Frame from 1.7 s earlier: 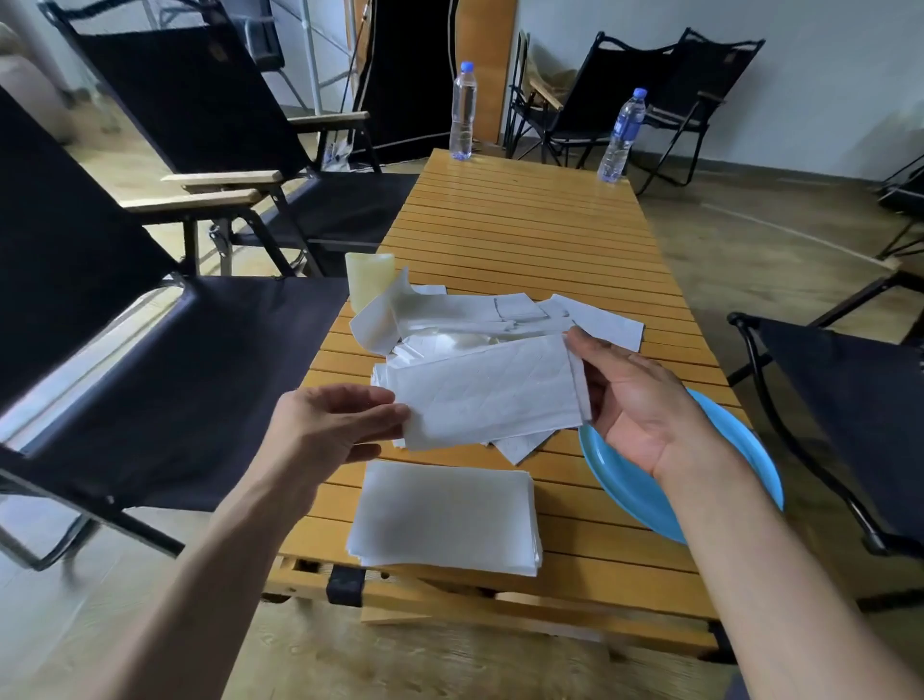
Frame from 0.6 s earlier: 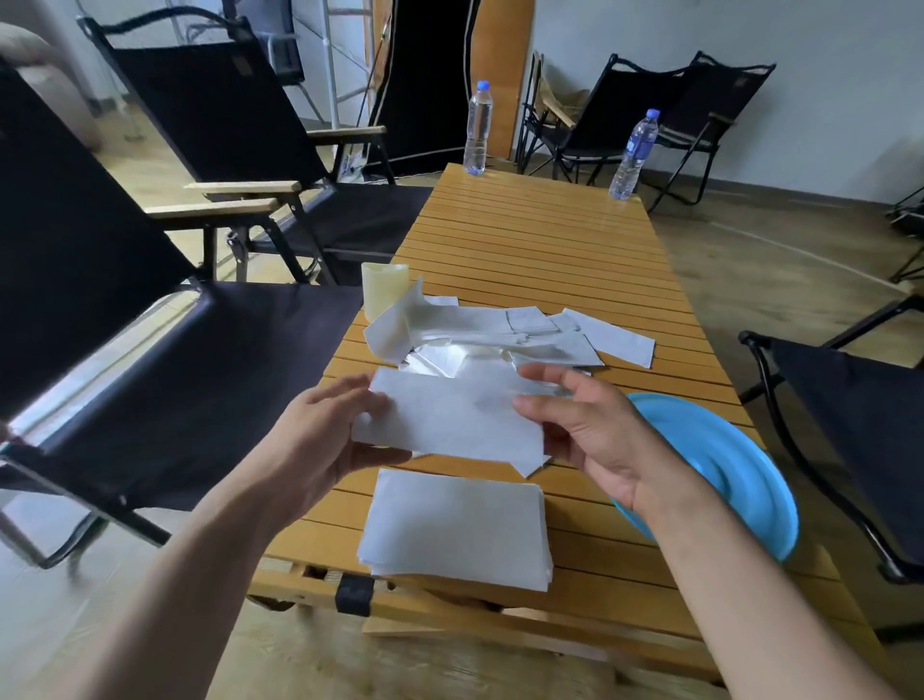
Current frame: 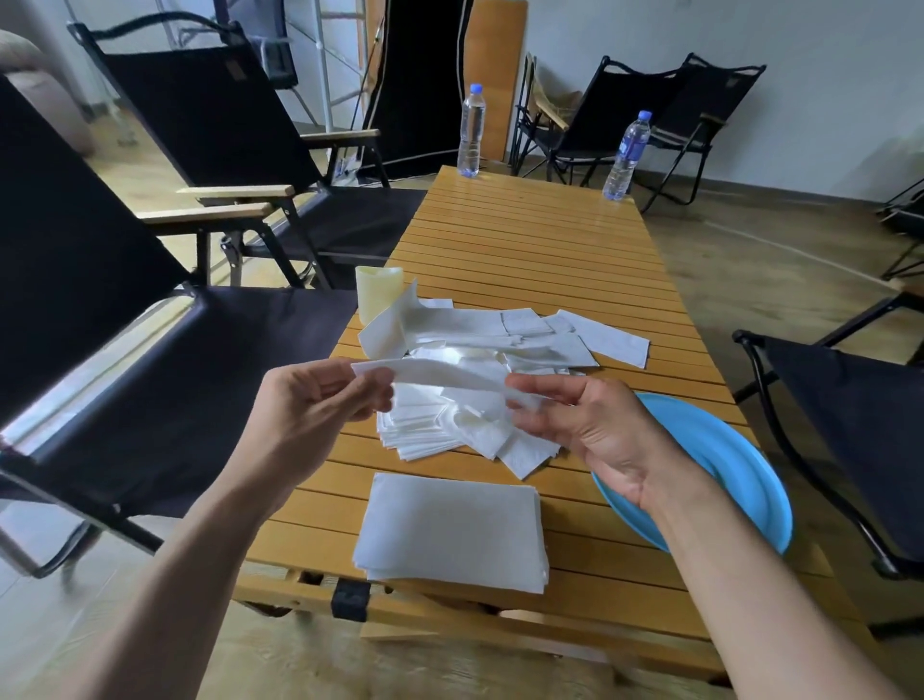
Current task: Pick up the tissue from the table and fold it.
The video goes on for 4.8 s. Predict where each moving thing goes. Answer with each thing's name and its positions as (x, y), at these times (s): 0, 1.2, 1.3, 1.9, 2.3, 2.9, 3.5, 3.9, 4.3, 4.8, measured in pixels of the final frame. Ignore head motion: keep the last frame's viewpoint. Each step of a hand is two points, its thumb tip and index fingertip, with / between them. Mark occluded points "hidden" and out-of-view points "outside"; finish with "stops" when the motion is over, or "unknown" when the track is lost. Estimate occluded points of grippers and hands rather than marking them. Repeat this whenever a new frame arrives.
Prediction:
white tissue: (445, 380) (453, 532) (453, 532) (453, 532) (453, 532) hidden hidden hidden hidden hidden
white tissue: (484, 398) (484, 398) (500, 401) (511, 418) (488, 436) (451, 536) stops
left hand: (387, 381)/(397, 379) (393, 466)/(363, 465) (393, 432)/(369, 433) (454, 422)/(437, 345) (429, 398)/(424, 397) (390, 478)/(386, 477) (409, 500)/(387, 497) (406, 488)/(386, 474) (404, 474)/(384, 472) (413, 414)/(403, 410)
right hand: (513, 424)/(507, 388) (518, 450)/(547, 439) (518, 435)/(531, 419) (522, 393)/(525, 390) (527, 391)/(522, 382) (511, 502)/(521, 496) (507, 519)/(530, 490) (516, 427)/(531, 415) (516, 381)/(518, 370) (518, 371)/(530, 365)

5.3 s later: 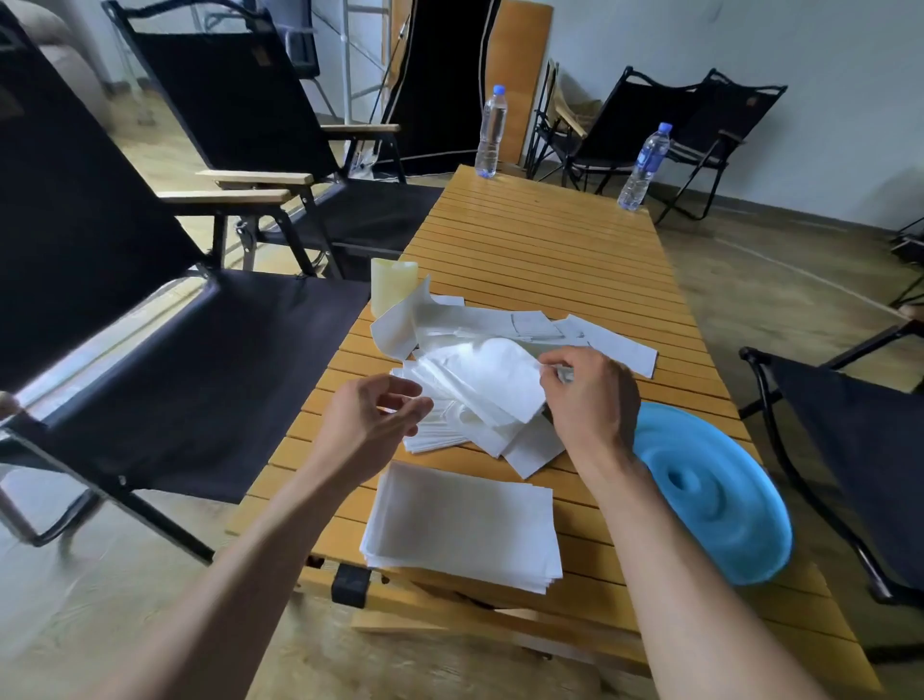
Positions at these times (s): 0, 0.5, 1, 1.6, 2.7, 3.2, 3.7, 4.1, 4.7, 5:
white tissue: (494, 375) (480, 410) (473, 490) (468, 528) (468, 528) (468, 528) hidden hidden hidden hidden
white tissue: hidden hidden (485, 385) (485, 385) (481, 429) (474, 453) (461, 525) stops
white tissue: hidden hidden hidden hidden (482, 380) (482, 380) (482, 380) (482, 380) (466, 393) (479, 400)
left hand: (427, 395)/(420, 389) (442, 391)/(433, 369) (417, 441)/(410, 440) (420, 443)/(396, 430) (455, 397)/(449, 407) (432, 414)/(430, 419) (414, 473)/(405, 460) (417, 460)/(398, 446) (429, 405)/(421, 353) (454, 397)/(449, 383)
right hand: (554, 363)/(546, 355) (533, 368)/(538, 350) (532, 500)/(533, 468) (506, 442)/(524, 417) (545, 390)/(532, 377) (528, 420)/(527, 412) (524, 505)/(541, 479) (500, 459)/(525, 439) (508, 393)/(504, 387) (524, 374)/(524, 369)

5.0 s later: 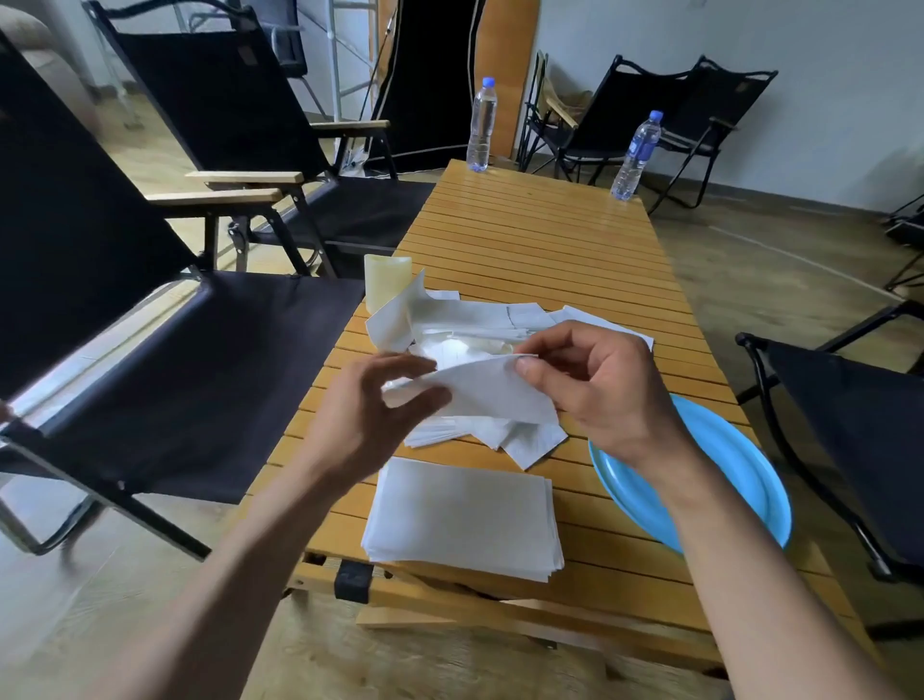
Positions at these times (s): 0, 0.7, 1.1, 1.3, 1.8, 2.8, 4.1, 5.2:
white tissue: (474, 390) (461, 514) (463, 516) (463, 516) (463, 516) hidden hidden hidden
white tissue: hidden (473, 378) (473, 378) (473, 378) (455, 397) (464, 514) (464, 519) hidden
white tissue: hidden hidden hidden hidden (492, 377) (492, 377) (488, 408) (463, 516)
white tissue: hidden hidden hidden hidden hidden (491, 424) hidden (475, 404)
left hand: (450, 389)/(444, 376) (404, 471)/(388, 462) (407, 436)/(380, 430) (416, 393)/(402, 388) (450, 417)/(444, 347) (407, 485)/(385, 478) (435, 414)/(434, 409) (415, 410)/(397, 410)
right hand: (519, 364)/(519, 358) (524, 490)/(539, 470) (506, 440)/(525, 425) (497, 428)/(496, 389) (511, 393)/(510, 391) (539, 486)/(545, 479) (542, 393)/(552, 378) (475, 427)/(466, 428)

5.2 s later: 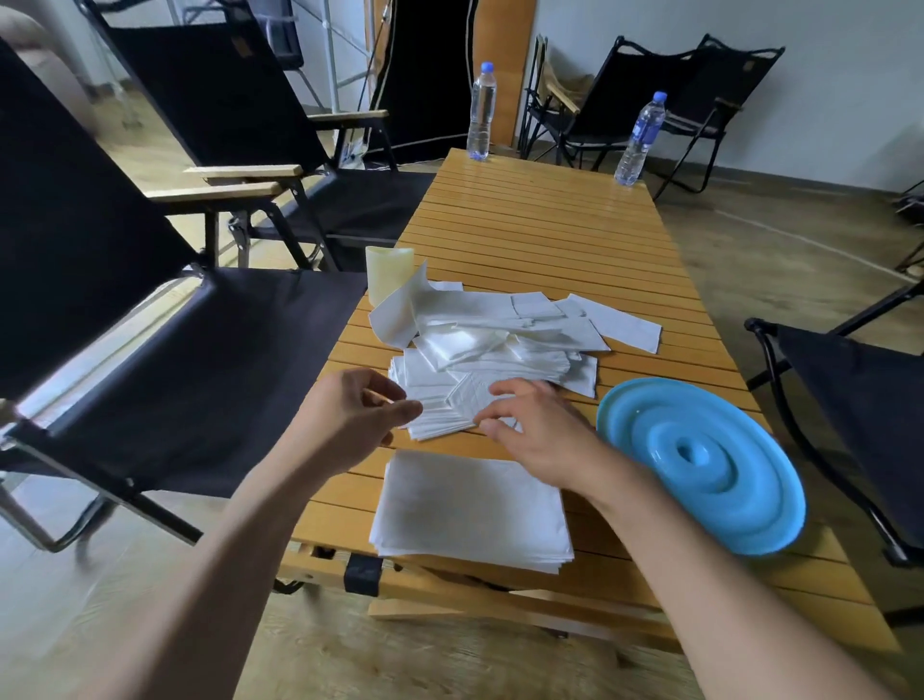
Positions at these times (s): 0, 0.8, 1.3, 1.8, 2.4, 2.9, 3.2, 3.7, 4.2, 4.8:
white tissue: (481, 395) (499, 363) (465, 376) (464, 502) (472, 507) (471, 508) (471, 508) (471, 508) hidden hidden
white tissue: (523, 415) (523, 415) (523, 415) (523, 415) (523, 415) (507, 402) (497, 384) (483, 409) (472, 497) (473, 504)
left hand: (421, 402)/(402, 403) (428, 393)/(417, 379) (445, 381)/(442, 379) (412, 455)/(395, 456) (426, 457)/(393, 458) (422, 410)/(408, 399) (440, 405)/(422, 359) (452, 400)/(452, 401) (408, 461)/(404, 461) (415, 455)/(391, 445)
right hand: (481, 419)/(473, 420) (518, 379)/(529, 359) (540, 361)/(526, 336) (539, 498)/(543, 475) (542, 509)/(558, 477) (512, 440)/(525, 438) (529, 400)/(540, 399) (532, 386)/(532, 357) (528, 473)/(534, 452) (526, 493)/(545, 462)

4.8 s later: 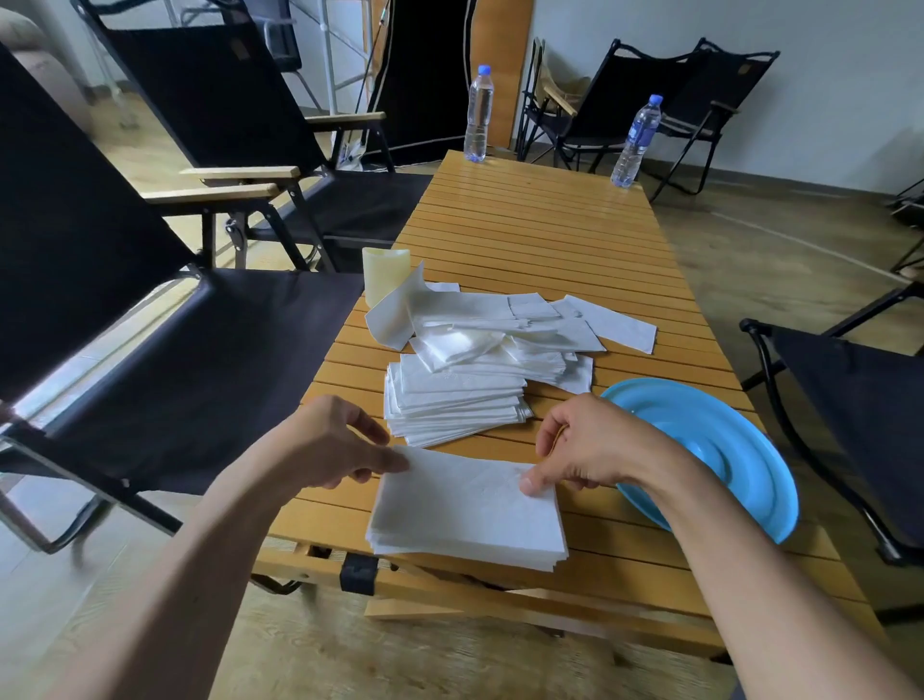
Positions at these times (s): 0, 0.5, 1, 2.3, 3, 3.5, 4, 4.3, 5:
white tissue: (462, 309) (445, 308) (450, 319) (483, 378) (465, 505) (467, 508) stops
white tissue: (394, 312) (394, 312) (394, 312) (394, 312) (394, 312) (394, 312) (394, 312) (391, 301) (472, 389)
left hand: (411, 454)/(387, 444) (406, 392)/(389, 382) (426, 378)/(403, 350) (462, 418)/(439, 334) (414, 453)/(413, 430) (421, 435)/(415, 408) (396, 361)/(397, 353) (362, 338)/(363, 329) (415, 375)/(421, 363)
right hand: (521, 492)/(540, 460) (468, 330)/(470, 299) (470, 288)/(471, 283) (526, 395)/(540, 379) (522, 500)/(530, 480) (511, 499)/(544, 451) (400, 336)/(384, 334) (371, 362)/(367, 342) (519, 345)/(521, 312)

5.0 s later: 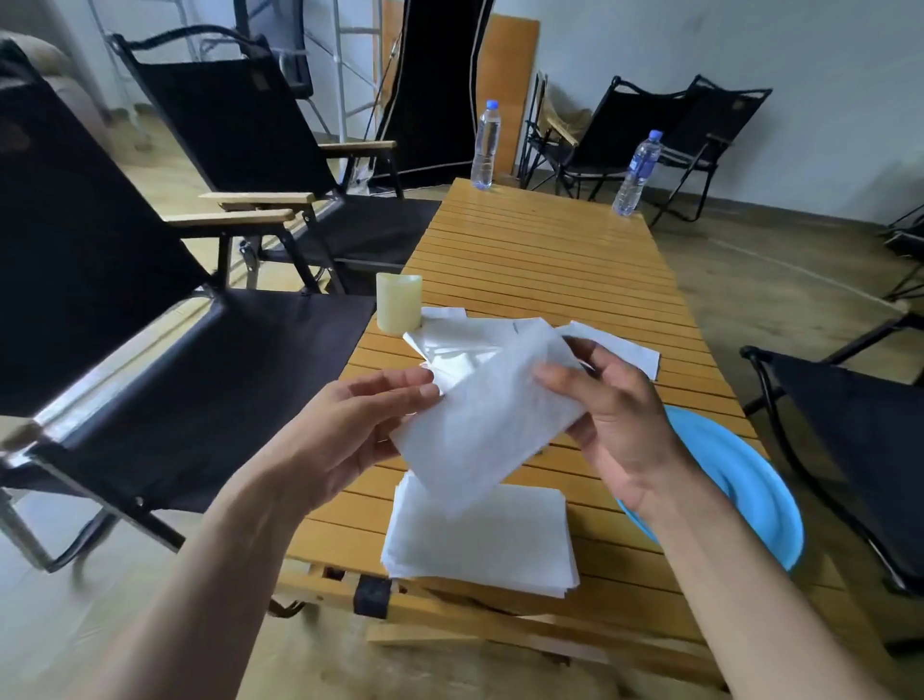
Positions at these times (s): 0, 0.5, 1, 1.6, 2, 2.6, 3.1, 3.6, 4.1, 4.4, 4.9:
white tissue: (488, 416) (513, 432) (481, 528) stops
white tissue: (455, 368) (455, 368) (455, 368) (455, 368) (455, 373) (457, 384) (500, 434) (492, 394) (497, 418) (492, 412) (488, 413)
left hand: (435, 401)/(439, 389) (476, 466)/(471, 439) (434, 508)/(411, 506) (439, 480)/(404, 468) (434, 393)/(425, 404) (420, 394)/(407, 390) (439, 427)/(425, 379) (439, 405)/(435, 389) (437, 435)/(453, 389) (435, 385)/(442, 375) (432, 391)/(429, 372)
right hand: (535, 374)/(536, 343) (556, 407)/(543, 379) (543, 527)/(555, 488) (531, 505)/(558, 477) (461, 382)/(464, 364) (489, 404)/(493, 396) (527, 391)/(531, 377) (567, 363)/(556, 361) (582, 370)/(570, 375) (582, 370)/(566, 368) (552, 405)/(557, 379)

